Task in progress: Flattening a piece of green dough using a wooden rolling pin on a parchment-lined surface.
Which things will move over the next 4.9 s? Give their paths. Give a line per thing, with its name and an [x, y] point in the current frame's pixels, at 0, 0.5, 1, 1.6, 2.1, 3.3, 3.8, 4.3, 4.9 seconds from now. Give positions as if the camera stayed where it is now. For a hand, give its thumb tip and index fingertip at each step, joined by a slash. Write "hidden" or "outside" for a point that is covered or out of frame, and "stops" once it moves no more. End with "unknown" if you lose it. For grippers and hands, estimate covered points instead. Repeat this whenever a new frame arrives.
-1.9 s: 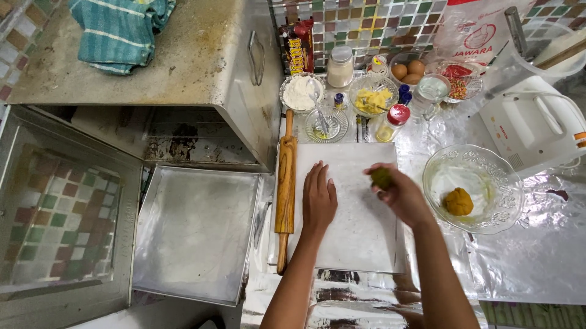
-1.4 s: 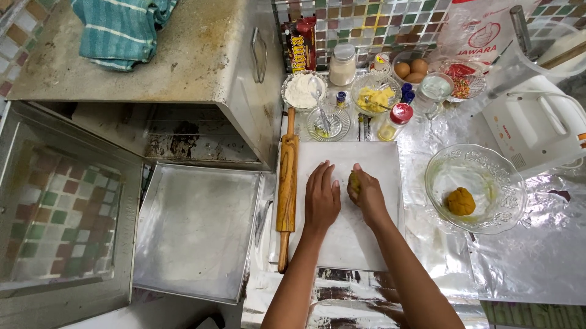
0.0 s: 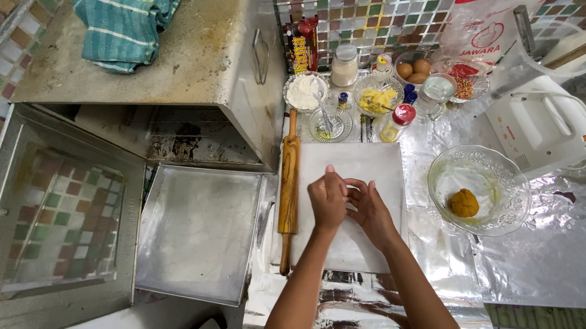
green dough lump: hidden hidden [360, 178] [369, 184] [377, 189] [358, 185] [363, 184] [364, 193] [424, 181]
small green dough piece: hidden hidden hidden hidden hidden hidden hidden [349, 182] [308, 174]
left hand: [330, 169]/[346, 197] [359, 187]/[353, 153] [366, 183]/[365, 159] [362, 183]/[357, 193] [374, 203]/[379, 181] [364, 189]/[355, 173] [363, 179]/[365, 182] [359, 177]/[364, 178] [317, 171]/[314, 163]
right hand: [374, 179]/[343, 180] [383, 163]/[366, 192] [404, 169]/[368, 161] [373, 184]/[345, 180] [369, 188]/[360, 184] [359, 185]/[358, 173] [369, 182]/[364, 184] [360, 194]/[362, 198] [417, 181]/[421, 168]

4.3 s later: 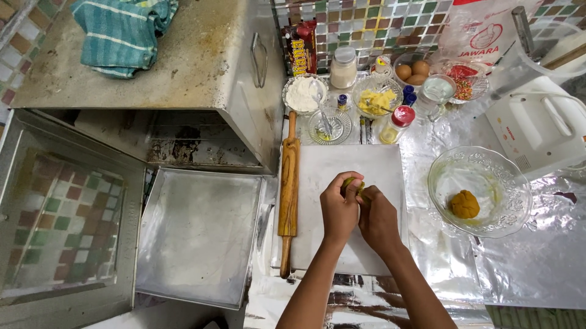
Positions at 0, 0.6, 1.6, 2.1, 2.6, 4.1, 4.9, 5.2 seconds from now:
green dough lump: [363, 195] [424, 183] [450, 185] stops
small green dough piece: [349, 185] [308, 176] [370, 188] [366, 186] hidden [370, 175] stops
left hand: [359, 179]/[364, 180] [317, 174]/[314, 165] [368, 196]/[377, 166] [338, 173]/[337, 157] [336, 175]/[341, 164] stops
right hand: [360, 196]/[362, 200] [417, 183]/[421, 170] [378, 173]/[354, 178] [375, 178]/[366, 171] [390, 169]/[373, 182] [369, 177]/[372, 158] [413, 176]/[398, 203] [375, 175]/[374, 162]

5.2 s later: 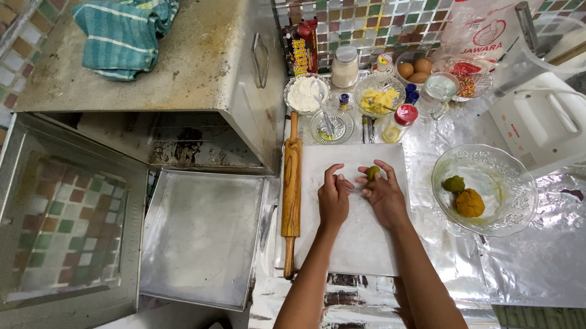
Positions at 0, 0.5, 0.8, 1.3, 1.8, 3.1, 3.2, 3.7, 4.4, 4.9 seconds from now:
right hand: [377, 174]/[376, 161] [407, 169]/[393, 193] [412, 177]/[401, 196] [366, 182]/[363, 167] [415, 177]/[399, 203] [375, 176]/[368, 173] [387, 172]/[376, 182] [410, 179]/[401, 207] [383, 173]/[377, 174] [405, 180]/[400, 204]

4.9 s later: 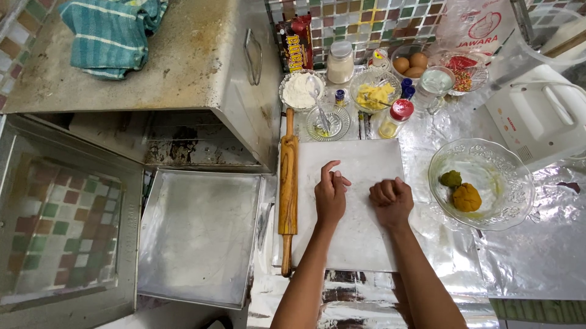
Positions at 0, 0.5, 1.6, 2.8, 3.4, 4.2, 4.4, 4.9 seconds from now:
right hand: [401, 177]/[397, 200] [372, 172]/[367, 172] [370, 171]/[368, 168] [413, 173]/[387, 202] [368, 174]/[368, 158] [368, 176]/[371, 158] [371, 171]/[362, 166] [382, 168]/[368, 155]

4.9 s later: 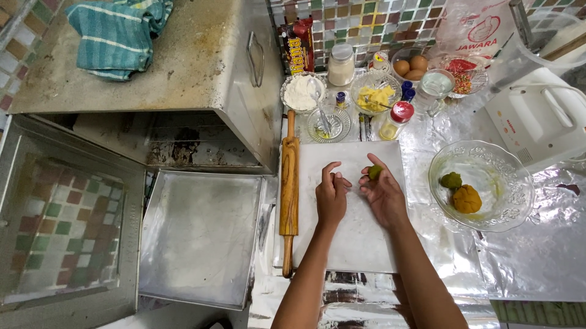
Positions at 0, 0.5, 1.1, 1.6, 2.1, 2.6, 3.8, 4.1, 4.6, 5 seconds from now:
small green dough piece: [375, 172] [382, 184] [364, 180] [368, 180] [373, 179] [378, 184] hidden hidden [375, 184] [373, 179]
right hand: [384, 169]/[370, 156] [404, 167]/[382, 179] [360, 183]/[361, 163] [398, 168]/[388, 197] [375, 177]/[377, 170] [374, 172]/[367, 172] [392, 169]/[382, 181] [401, 170]/[396, 201] [377, 173]/[366, 168] [400, 170]/[394, 204]

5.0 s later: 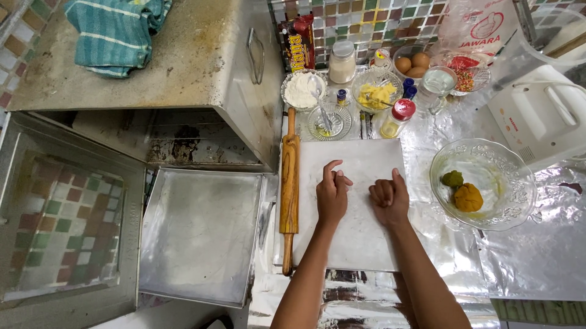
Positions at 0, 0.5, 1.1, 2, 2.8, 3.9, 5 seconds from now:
small green dough piece: [374, 178] [371, 172] hidden hidden hidden [380, 189] [371, 181]
right hand: [401, 169]/[395, 203] [379, 168]/[372, 160] [395, 173]/[396, 198] [399, 168]/[380, 196] [399, 169]/[381, 179] [382, 172]/[373, 163] [380, 170]/[366, 168]

